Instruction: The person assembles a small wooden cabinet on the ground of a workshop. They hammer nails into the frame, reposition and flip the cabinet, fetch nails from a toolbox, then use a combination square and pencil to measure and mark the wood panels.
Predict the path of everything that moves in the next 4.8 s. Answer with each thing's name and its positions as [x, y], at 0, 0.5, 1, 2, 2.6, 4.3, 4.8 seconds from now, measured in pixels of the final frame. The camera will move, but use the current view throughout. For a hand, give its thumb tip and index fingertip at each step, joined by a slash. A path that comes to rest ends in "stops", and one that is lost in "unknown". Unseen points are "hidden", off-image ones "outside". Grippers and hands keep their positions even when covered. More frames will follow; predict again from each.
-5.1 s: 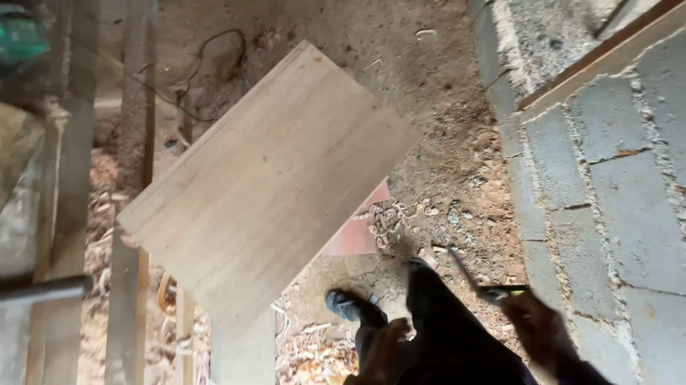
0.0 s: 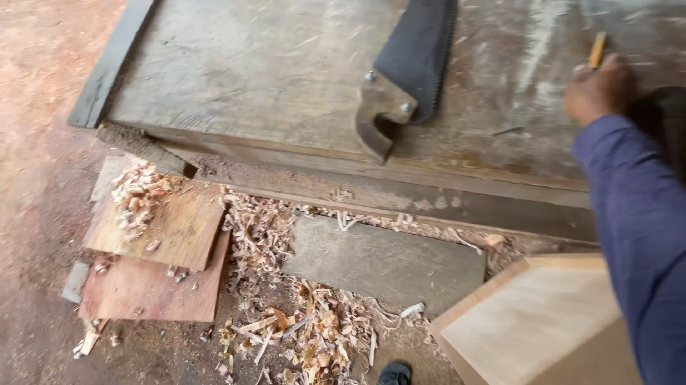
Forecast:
short yellow pencil: [597, 50] outside outside outside outside hidden hidden

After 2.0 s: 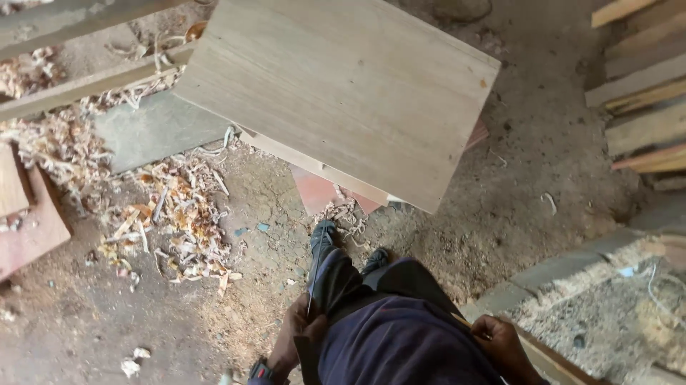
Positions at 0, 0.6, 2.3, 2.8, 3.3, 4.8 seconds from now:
metal combination square: [312, 291] [435, 281] [443, 202] [492, 202] [458, 215] [428, 173]
short yellow pencil: [463, 322] [565, 225] hidden hidden hidden hidden
left hand: [324, 319]/[322, 312] [457, 309]/[452, 311] [473, 195]/[473, 193] [495, 217]/[486, 212] [456, 218]/[452, 217] [429, 189]/[423, 195]
right hand: [472, 337]/[476, 336] [565, 239]/[571, 236] unknown

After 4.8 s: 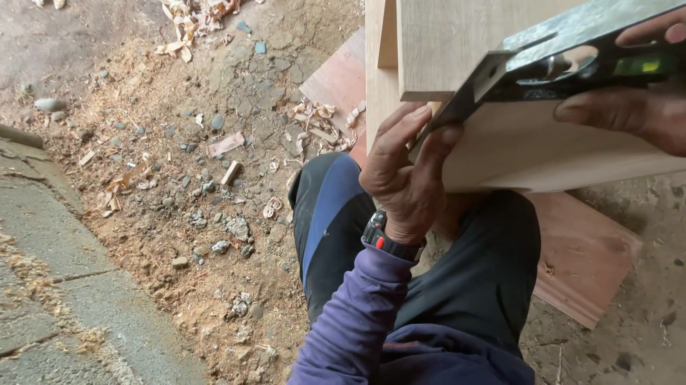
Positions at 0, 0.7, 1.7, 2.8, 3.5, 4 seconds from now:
metal combination square: [509, 73] [477, 95] [467, 111] [475, 110] [482, 111] [479, 105]
left hand: [454, 136]/[428, 117] [401, 177]/[387, 168] [401, 178]/[391, 170] [404, 177]/[391, 168] [402, 177]/[391, 168] [422, 167]/[386, 142]

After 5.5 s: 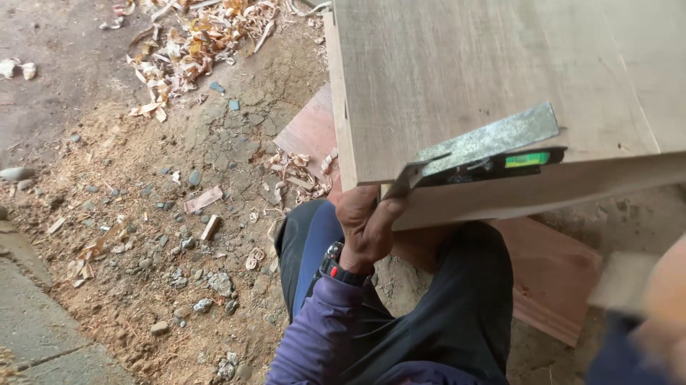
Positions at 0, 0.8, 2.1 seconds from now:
left hand: [396, 199]/[399, 175] [395, 201]/[400, 187] [388, 205]/[398, 193]
right hand: [618, 358]/[603, 321] [395, 271]/[380, 260] [385, 263]/[368, 263]

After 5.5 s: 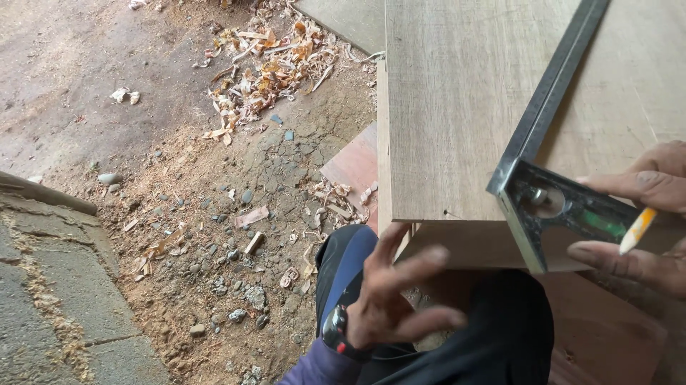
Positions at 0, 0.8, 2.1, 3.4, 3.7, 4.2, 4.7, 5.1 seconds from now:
metal combination square: [531, 160] [446, 208] [257, 181] outside outside outside outside outside
short yellow pencil: [637, 231] [562, 278] [685, 158] [680, 215] outside outside outside outside
left hand: [464, 324]/[440, 236] [432, 285]/[419, 245] [277, 224]/[277, 188] [443, 30]/[426, 3] outside outside outside outside
right hand: [581, 256]/[583, 186] [529, 291]/[520, 224] [635, 135]/[632, 121] [647, 180]/[641, 150] [669, 177]/[652, 139] [612, 238]/[599, 228] outside outside

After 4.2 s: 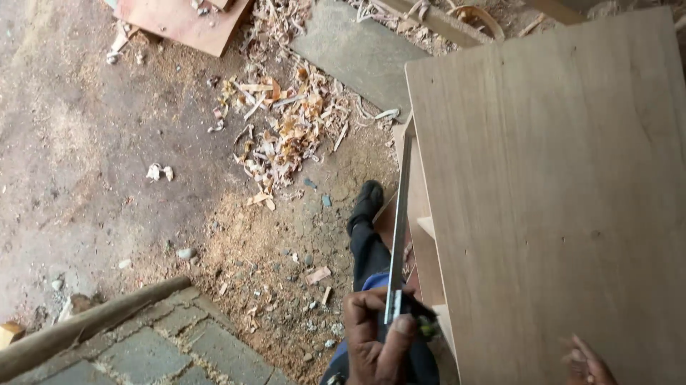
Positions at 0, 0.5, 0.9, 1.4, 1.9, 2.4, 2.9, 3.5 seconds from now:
metal combination square: [398, 267] [455, 81] [442, 79] [441, 71] [501, 46] [500, 195] [459, 189] [440, 160]
short yellow pencil: [559, 260] [511, 98] [491, 67] [486, 63] [554, 52] [472, 237] [416, 206] [392, 172]
left hand: [406, 315]/[386, 306] [456, 69]/[446, 83] [462, 58]/[441, 67] [430, 94]/[430, 93] [429, 96]/[432, 96] [426, 82]/[429, 95] [437, 69]/[434, 94] [442, 72]/[434, 99]
right hand: [576, 354]/[571, 335] [501, 98]/[518, 60] [507, 65]/[481, 49] [503, 61]/[479, 44] [533, 52]/[535, 53] [476, 224]/[467, 222] [414, 200]/[409, 198] [392, 159]/[384, 157]

